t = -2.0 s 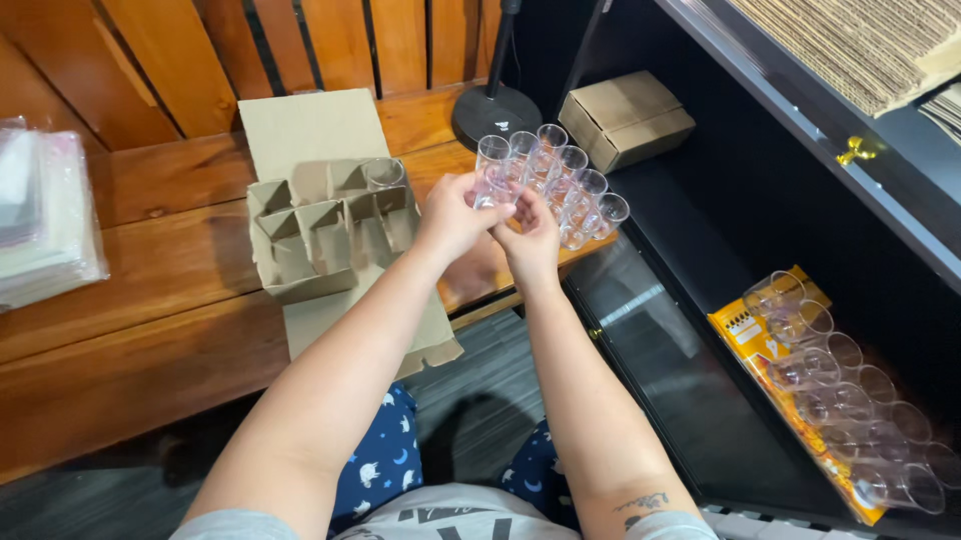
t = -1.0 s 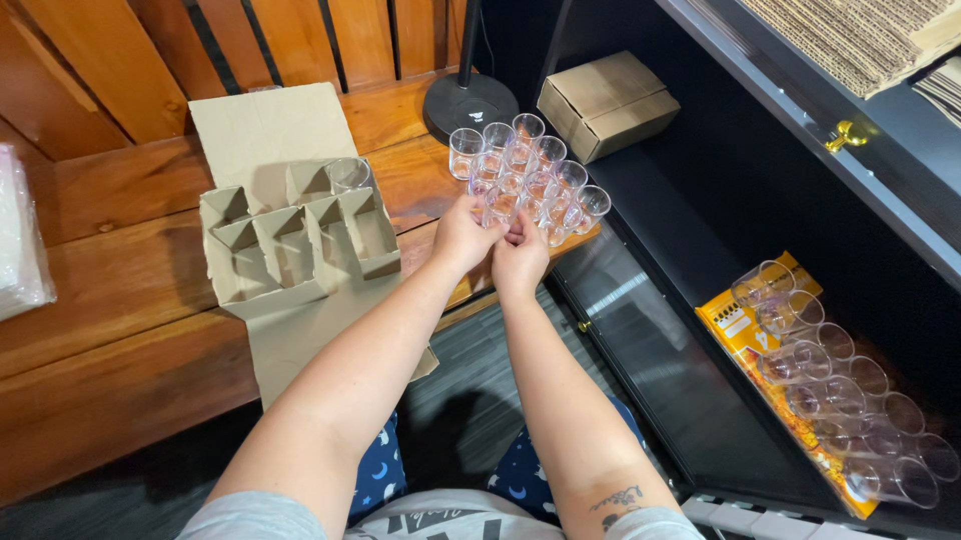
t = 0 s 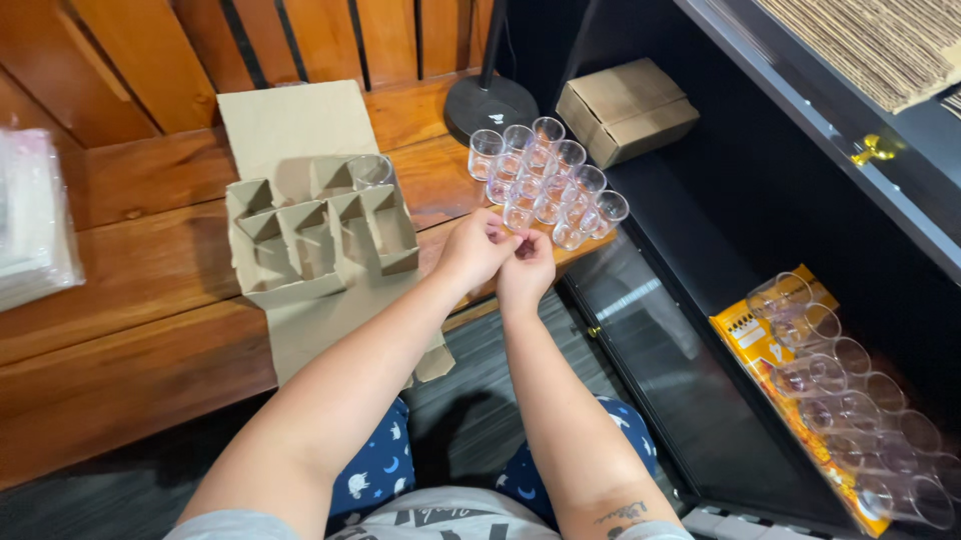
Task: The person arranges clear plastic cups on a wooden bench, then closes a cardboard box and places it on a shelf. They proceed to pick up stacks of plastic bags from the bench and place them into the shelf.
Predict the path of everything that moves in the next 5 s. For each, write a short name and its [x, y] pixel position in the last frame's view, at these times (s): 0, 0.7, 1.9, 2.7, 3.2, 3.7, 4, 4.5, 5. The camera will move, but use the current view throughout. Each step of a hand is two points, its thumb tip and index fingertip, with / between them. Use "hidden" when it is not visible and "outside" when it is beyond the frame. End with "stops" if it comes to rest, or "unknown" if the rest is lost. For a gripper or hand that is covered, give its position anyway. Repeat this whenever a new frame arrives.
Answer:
clear plastic cup: [372, 174] [377, 172] [371, 162] [501, 218] [542, 236] [546, 230] [547, 230] [540, 241] [540, 241]
left hand: [517, 241]/[502, 224] [376, 170]/[367, 157] [371, 186]/[364, 158] [488, 239]/[484, 210] [525, 247]/[520, 233] [531, 246]/[526, 230] [534, 246]/[529, 228] [493, 294]/[488, 269] [325, 445]/[330, 399]
right hand: [502, 231]/[516, 232] [387, 184]/[405, 160] [375, 181]/[386, 144] [489, 244]/[523, 209] [526, 250]/[562, 229] [533, 247]/[571, 232] [536, 247]/[571, 236] [505, 292]/[506, 273] [433, 379]/[426, 356]

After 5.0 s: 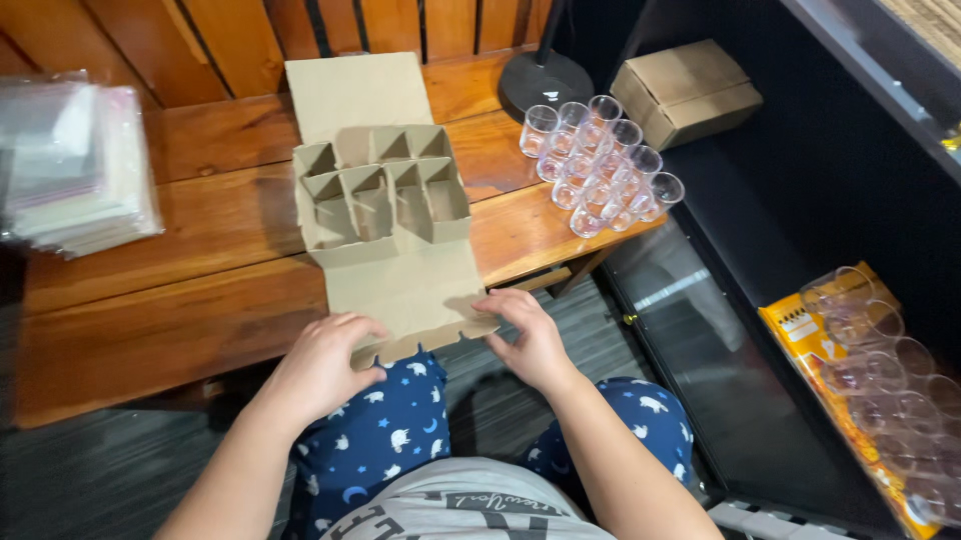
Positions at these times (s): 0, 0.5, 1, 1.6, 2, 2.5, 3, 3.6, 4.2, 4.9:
cardboard box with dividers: [381, 195] [379, 196] [381, 187] [380, 183] [381, 183] [383, 185] [419, 220] [429, 228] stops
left hand: [380, 380]/[385, 339] [346, 242]/[339, 206] [351, 196]/[352, 187] [383, 210]/[359, 201] [379, 184]/[363, 209] [361, 196]/[290, 167] [375, 212]/[333, 199] [352, 159]/[355, 163] [362, 130]/[344, 128] [351, 177]/[351, 167]
right hand: [480, 331]/[476, 308] [459, 219]/[444, 202] [410, 223]/[428, 172] [406, 196]/[425, 187] [412, 176]/[432, 195] [420, 183]/[440, 145] [471, 222]/[493, 191] [452, 165]/[448, 147] [405, 177]/[418, 199] [513, 187]/[528, 171]

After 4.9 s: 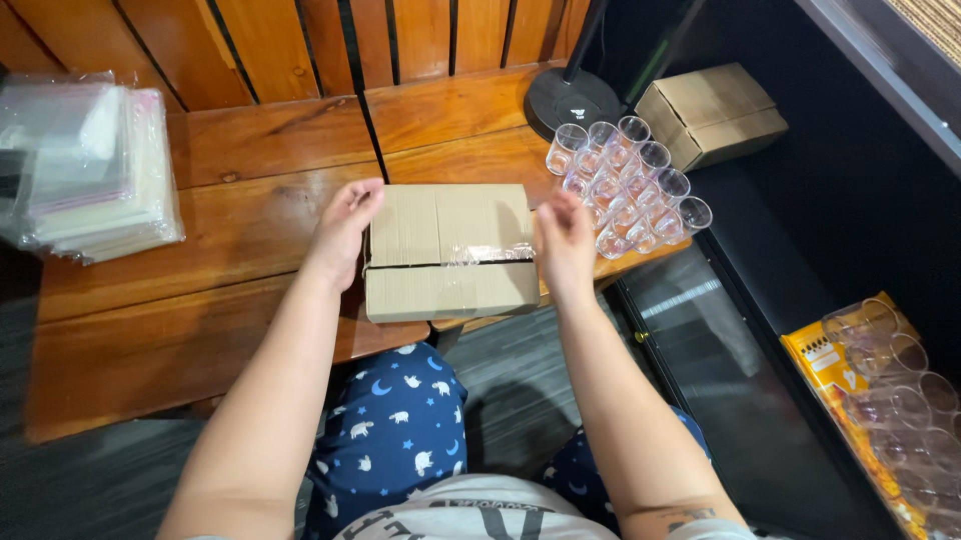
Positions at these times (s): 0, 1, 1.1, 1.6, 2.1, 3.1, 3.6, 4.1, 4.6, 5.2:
cardboard box with dividers: [451, 247] [449, 247] [453, 245] [471, 192] [564, 194] [734, 103] [721, 95] [720, 90] [724, 88] [714, 83]
left hand: [382, 193]/[379, 181] [399, 252]/[374, 230] [397, 254]/[370, 236] [418, 226]/[402, 221] [512, 222]/[465, 210] [708, 100]/[682, 76] [700, 76]/[694, 72] [710, 85]/[698, 68] [705, 100]/[676, 72] [748, 251]/[757, 223]
right hand: [543, 207]/[557, 191] [527, 246]/[529, 230] [538, 243]/[541, 228] [550, 287]/[559, 285] [574, 308]/[608, 299] [779, 150]/[781, 162] [766, 118]/[764, 133] [749, 113]/[750, 127] [752, 108]/[758, 123] [736, 256]/[731, 244]

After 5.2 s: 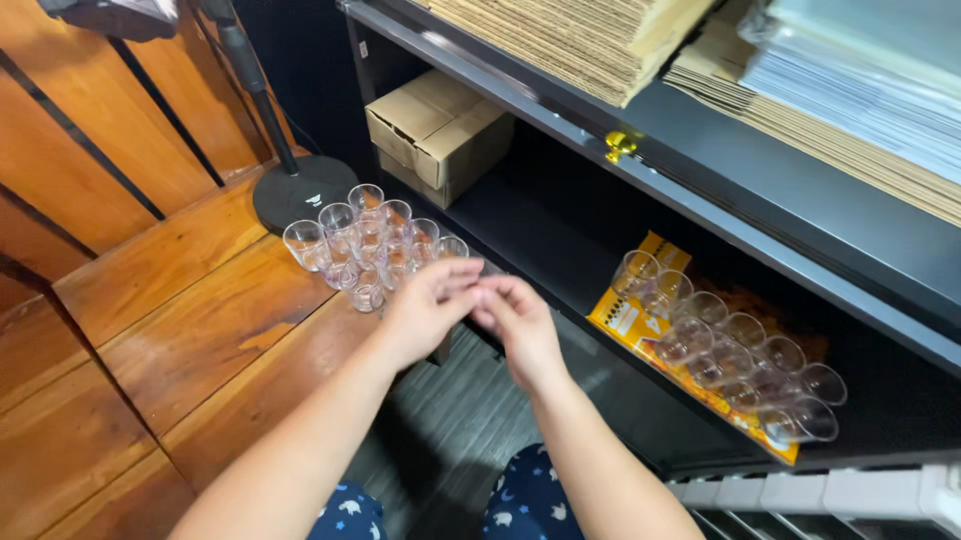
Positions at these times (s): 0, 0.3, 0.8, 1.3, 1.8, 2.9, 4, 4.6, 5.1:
stack of plastic bag packs: outside outside outside outside outside outside outside outside [180, 451]
small pack of plastic bags: outside outside outside outside outside outside outside [47, 390] [225, 326]
pack of plastic bags with white label: hidden hidden hidden hidden hidden outside outside [45, 476] [231, 394]
left hand: [481, 291]/[481, 257] [488, 384]/[490, 358] [490, 419]/[486, 404] [476, 428]/[472, 416] [66, 485]/[53, 473] outside outside [25, 470]/outside [214, 396]/[169, 364]
right hand: [484, 292]/[479, 281] [473, 385]/[470, 374] [483, 417]/[479, 419] [469, 418]/[465, 417] [274, 400]/[274, 394] outside outside [13, 491]/[114, 394] [272, 387]/[314, 329]

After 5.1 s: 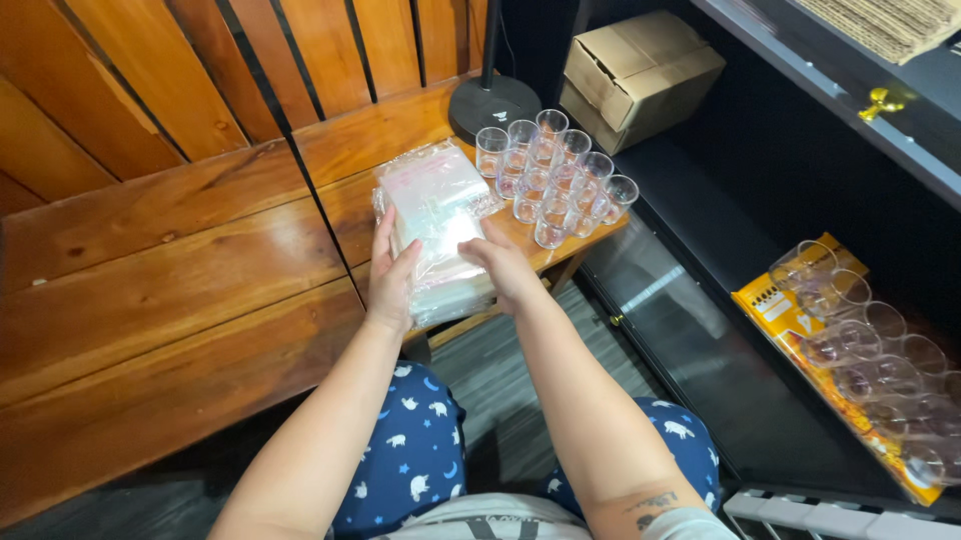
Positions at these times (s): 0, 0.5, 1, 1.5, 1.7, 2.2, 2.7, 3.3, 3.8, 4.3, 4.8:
small pack of plastic bags: [435, 187] [439, 182] [438, 178] [437, 176] [437, 177] [420, 179] [414, 180] [410, 179] [412, 187] [429, 174] [543, 125]
left hand: [421, 236]/[390, 203] [430, 243]/[395, 209] [420, 236]/[387, 206] [422, 234]/[388, 207] [423, 236]/[386, 209] [416, 241]/[380, 213] [412, 243]/[356, 188] [412, 238]/[396, 212] [380, 185]/[368, 178] [385, 174]/[376, 169] [496, 127]/[492, 114]
right hand: [461, 245]/[490, 217] [475, 258]/[495, 231] [477, 279]/[482, 239] [480, 279]/[483, 240] [484, 274]/[486, 242] [468, 269]/[476, 242] [510, 230]/[491, 242] [457, 192]/[471, 183] [462, 188]/[470, 203] [460, 208]/[486, 181] [558, 167]/[598, 135]

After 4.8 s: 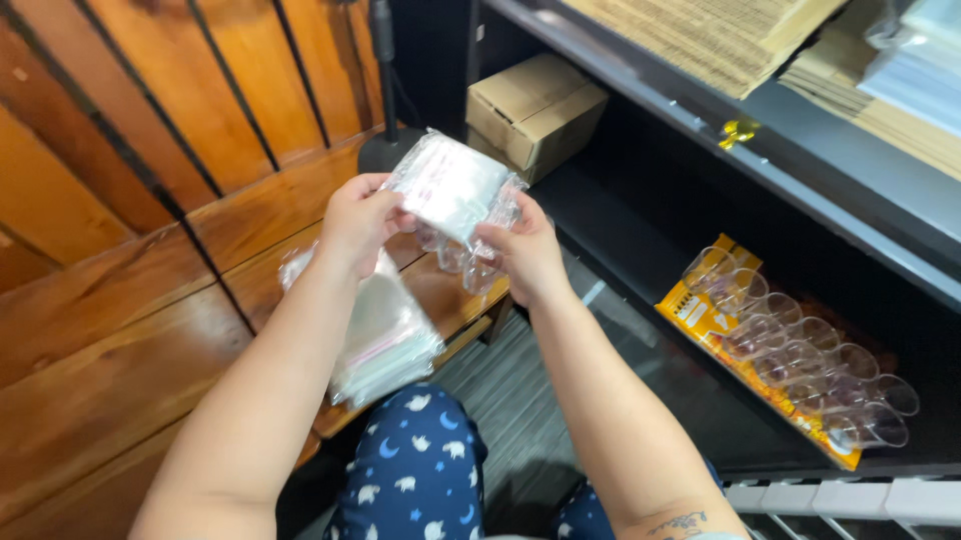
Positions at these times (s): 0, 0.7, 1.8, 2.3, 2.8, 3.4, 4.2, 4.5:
small pack of plastic bags: [451, 186] [519, 93] stops
pack of plastic bags with white label: [372, 315] [372, 315] [372, 315] [362, 305] [356, 302] [354, 294] [379, 295] [389, 286]
left hand: [404, 195]/[399, 180] [485, 83]/[488, 74] [476, 108]/[470, 89] [350, 253]/[335, 232] [311, 273]/[287, 260] [294, 268]/[291, 263] [329, 268]/[305, 258] [341, 269]/[320, 251]
right hand: [471, 226]/[505, 188] [543, 117]/[556, 118] [559, 137]/[566, 124] [505, 286]/[507, 278] [403, 364]/[400, 357] [391, 342]/[393, 356] [416, 341]/[429, 346] [420, 348]/[438, 339]

